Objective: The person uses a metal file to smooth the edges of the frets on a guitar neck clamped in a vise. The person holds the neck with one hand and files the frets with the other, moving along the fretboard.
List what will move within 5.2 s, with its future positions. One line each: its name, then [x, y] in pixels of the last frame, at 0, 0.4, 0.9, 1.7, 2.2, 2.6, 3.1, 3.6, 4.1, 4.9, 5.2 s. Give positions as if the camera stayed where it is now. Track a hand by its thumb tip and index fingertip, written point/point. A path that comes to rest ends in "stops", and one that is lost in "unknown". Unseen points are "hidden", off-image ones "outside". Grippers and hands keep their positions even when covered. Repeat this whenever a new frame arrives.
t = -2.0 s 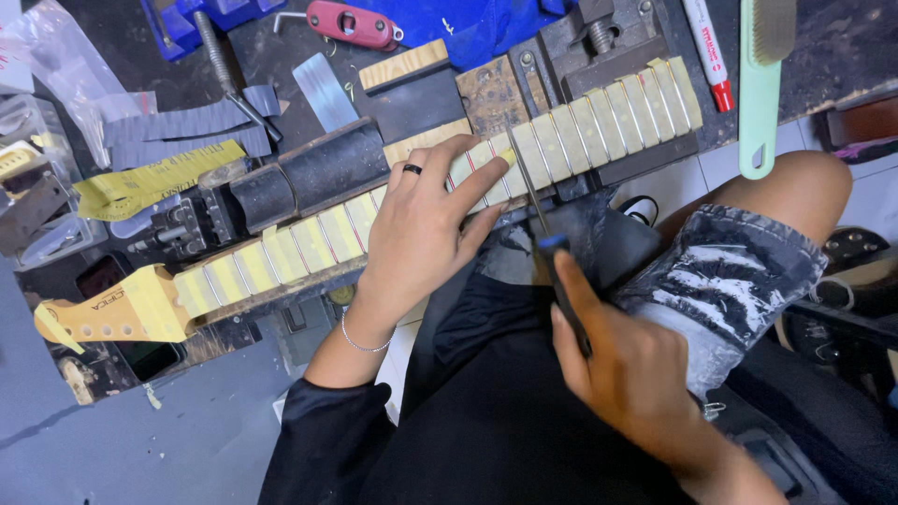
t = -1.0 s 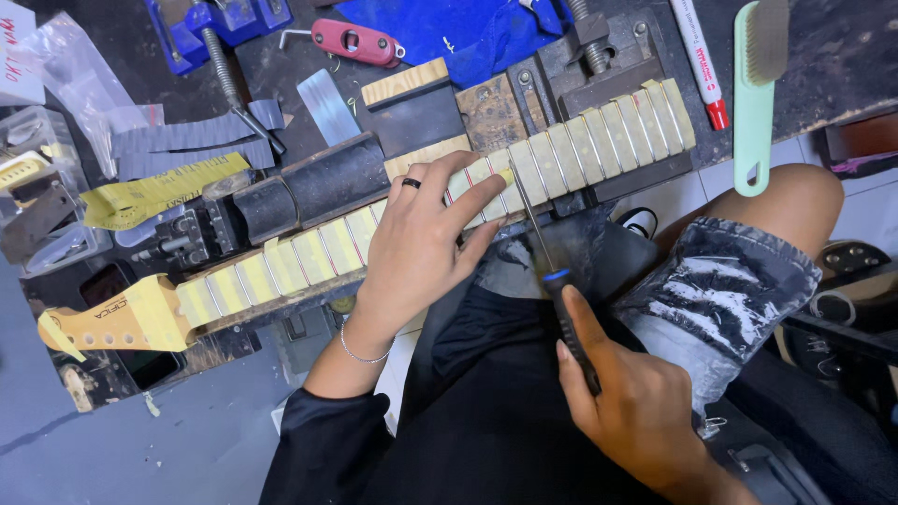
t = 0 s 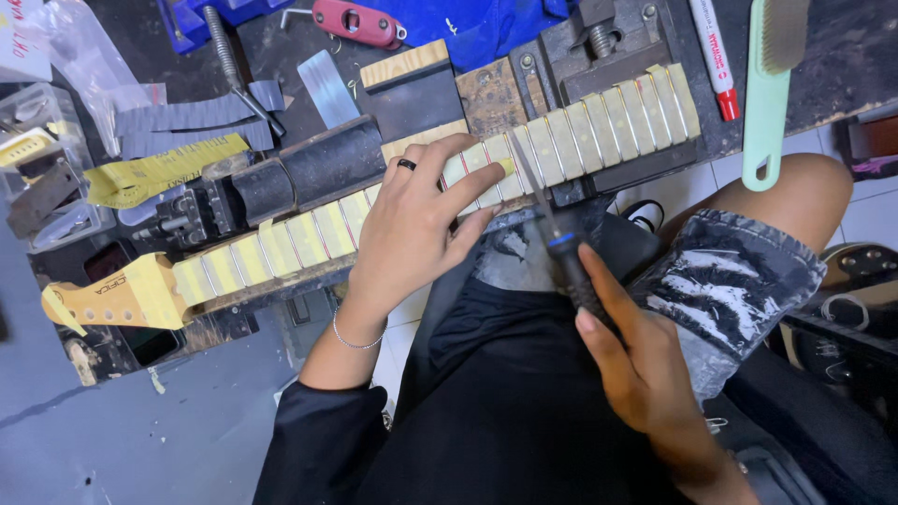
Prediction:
metal file with black and blue handle: [560, 240] [543, 214] [543, 228] [581, 267] [552, 260] [562, 289] [562, 290] [555, 263] [548, 245] [569, 265] [556, 273]
left hand: [495, 202]/[497, 174] [495, 202]/[498, 170] [494, 201]/[494, 167] [493, 206]/[493, 185] [477, 201]/[506, 207] [470, 202]/[503, 203] [491, 203]/[505, 202] [494, 203]/[505, 200] [486, 201]/[503, 201] stops
right hand: [587, 317]/[583, 249] [560, 292]/[565, 224] [562, 309]/[566, 243] [623, 332]/[611, 269] [568, 333]/[566, 276] [574, 364]/[581, 309] [573, 364]/[582, 309] [583, 333]/[576, 269] [569, 318]/[570, 253] [602, 332]/[596, 273] [564, 347]/[571, 292]

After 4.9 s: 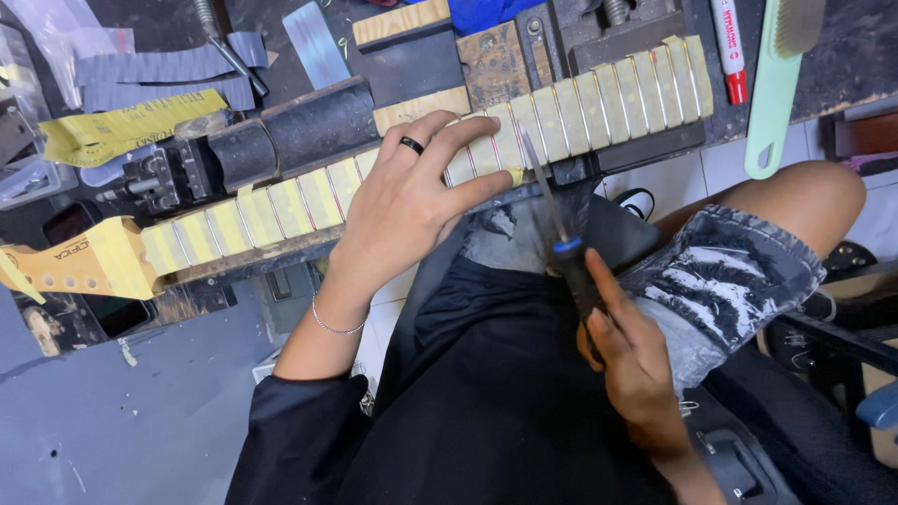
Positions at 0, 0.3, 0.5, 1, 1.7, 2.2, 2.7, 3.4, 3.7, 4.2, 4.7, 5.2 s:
metal file with black and blue handle: [565, 244] [552, 252] [567, 243] [567, 251] [547, 224] [545, 235] [551, 257] [555, 268] [549, 247] [569, 247] [545, 256] [544, 240]
left hand: [487, 177]/[502, 175] [482, 174]/[505, 176] [488, 173]/[502, 175] [482, 171]/[503, 173] [483, 168]/[497, 171] [482, 174]/[494, 170] [477, 173]/[499, 172] [475, 172]/[498, 174] [474, 175]/[502, 174] [482, 177]/[498, 176] [481, 178]/[496, 175] [486, 178]/[478, 160]
right hand: [596, 314]/[592, 254] [555, 328]/[566, 272] [591, 320]/[589, 257] [591, 328]/[587, 266] [576, 292]/[570, 230] [552, 314]/[564, 264] [555, 327]/[560, 284] [560, 340]/[572, 300] [553, 317]/[559, 274] [573, 326]/[585, 277] [547, 325]/[544, 283] [546, 308]/[558, 264]

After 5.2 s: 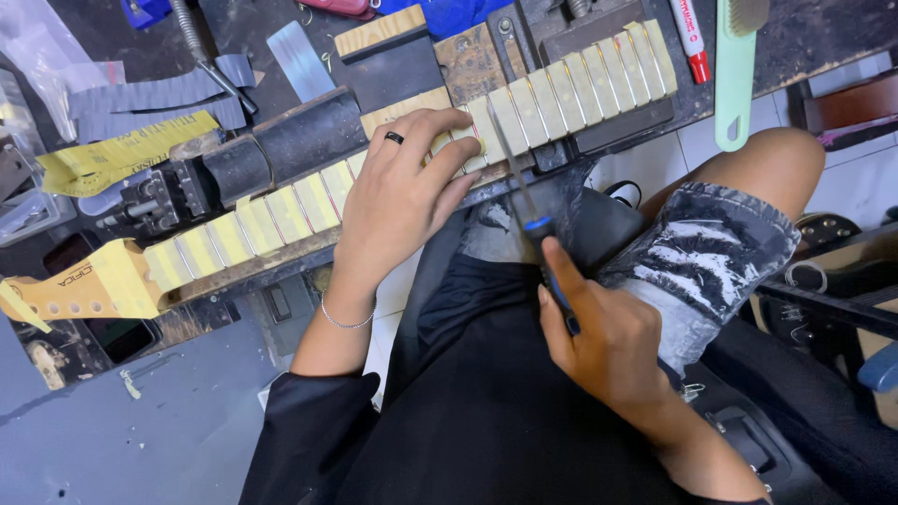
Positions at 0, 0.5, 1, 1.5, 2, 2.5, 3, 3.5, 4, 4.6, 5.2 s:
metal file with black and blue handle: [536, 223] [544, 189] [536, 222] [559, 218] [549, 209] [555, 212] [557, 245] [555, 237] [546, 223] [534, 219] [541, 256]
left hand: [475, 167]/[467, 150] [481, 167]/[477, 159] [466, 165]/[484, 163] [469, 164]/[481, 161] [472, 160]/[483, 163] [478, 159]/[479, 154] [479, 160]/[485, 153] [482, 169]/[453, 111] [470, 171]/[446, 132] [457, 173]/[462, 172] [456, 175]/[465, 174]
right hand: [544, 289]/[551, 244] [551, 266]/[566, 211] [546, 292]/[556, 244] [585, 285]/[585, 227] [579, 274]/[575, 216] [597, 272]/[583, 215] [597, 306]/[583, 246] [594, 300]/[581, 239] [584, 287]/[572, 225] [565, 284]/[558, 223] [569, 322]/[569, 264]

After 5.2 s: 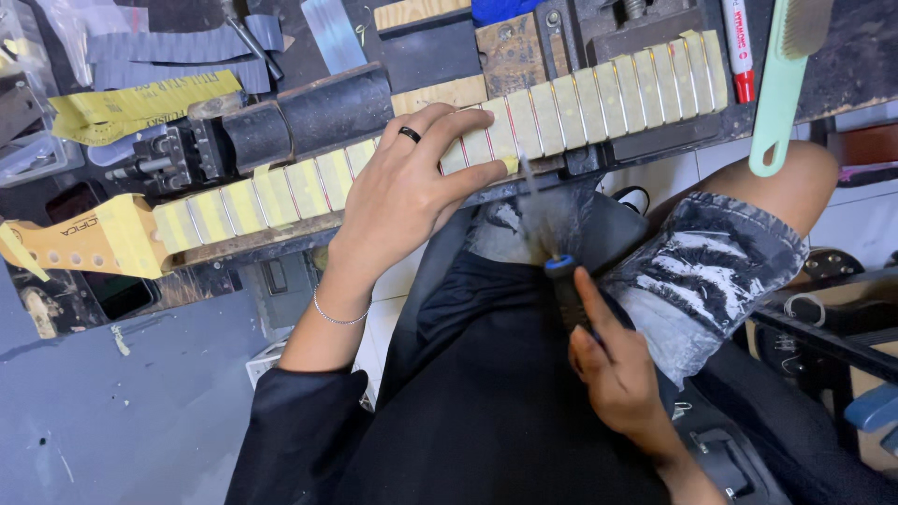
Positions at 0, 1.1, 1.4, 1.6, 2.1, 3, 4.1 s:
metal file with black and blue handle: [558, 261] [531, 223] [543, 248] [547, 256] [548, 250] [549, 258] [546, 246]
right hand: [580, 332]/[585, 273] [539, 299]/[549, 249] [546, 316]/[550, 275] [549, 323]/[551, 284] [550, 317]/[559, 271] [552, 329]/[561, 286] [555, 321]/[565, 268]

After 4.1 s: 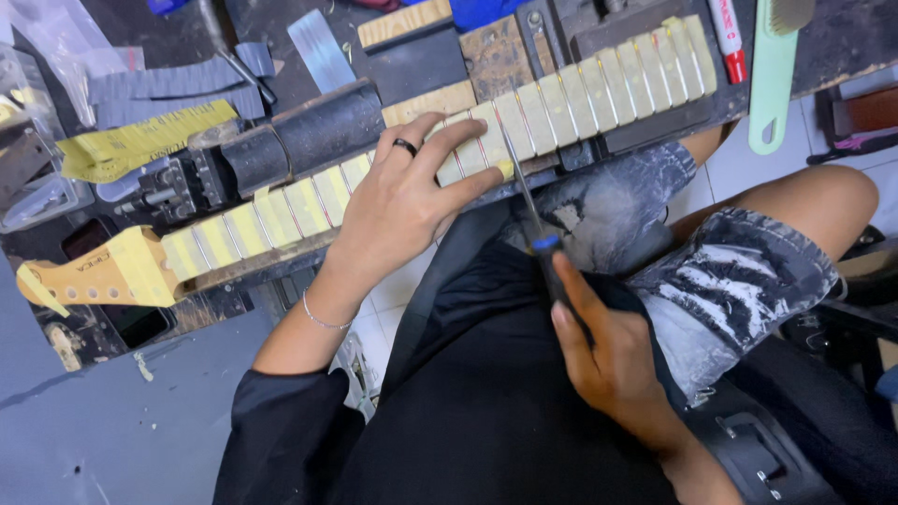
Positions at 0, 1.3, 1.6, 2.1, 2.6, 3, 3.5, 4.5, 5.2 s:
metal file with black and blue handle: [544, 241] [559, 265] [565, 243] [562, 233] [560, 201] [541, 213] [528, 176] [551, 215] [531, 162]
left hand: [477, 176]/[493, 170] [478, 172]/[488, 166] [483, 169]/[484, 164] [480, 161]/[473, 154] [491, 167]/[478, 123] stops
right hand: [559, 315]/[565, 262] [582, 334]/[579, 277] [607, 303]/[591, 248] [602, 291]/[583, 238] [591, 269]/[586, 209] [567, 288]/[562, 227] [555, 250]/[551, 186] [596, 270]/[572, 217] [568, 223]/[554, 163]

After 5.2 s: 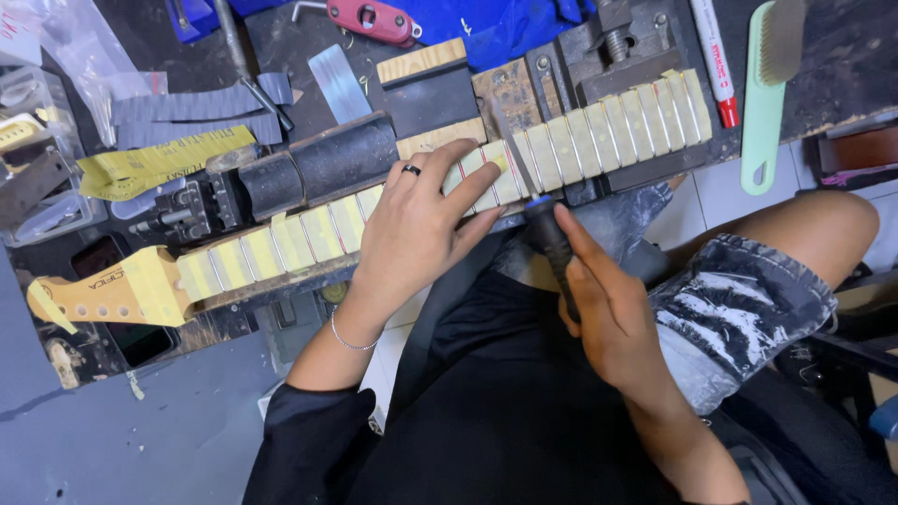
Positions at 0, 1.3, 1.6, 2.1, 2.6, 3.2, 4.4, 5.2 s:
metal file with black and blue handle: [539, 205] [539, 263] [543, 263] [554, 263] [559, 247] [564, 257] [560, 267] [541, 241]
right hand: [573, 264]/[559, 206] [548, 335]/[551, 285] [555, 337]/[560, 284] [584, 333]/[578, 278] [598, 310]/[583, 260] [605, 320]/[589, 268] [590, 342]/[584, 282] [553, 321]/[558, 259]

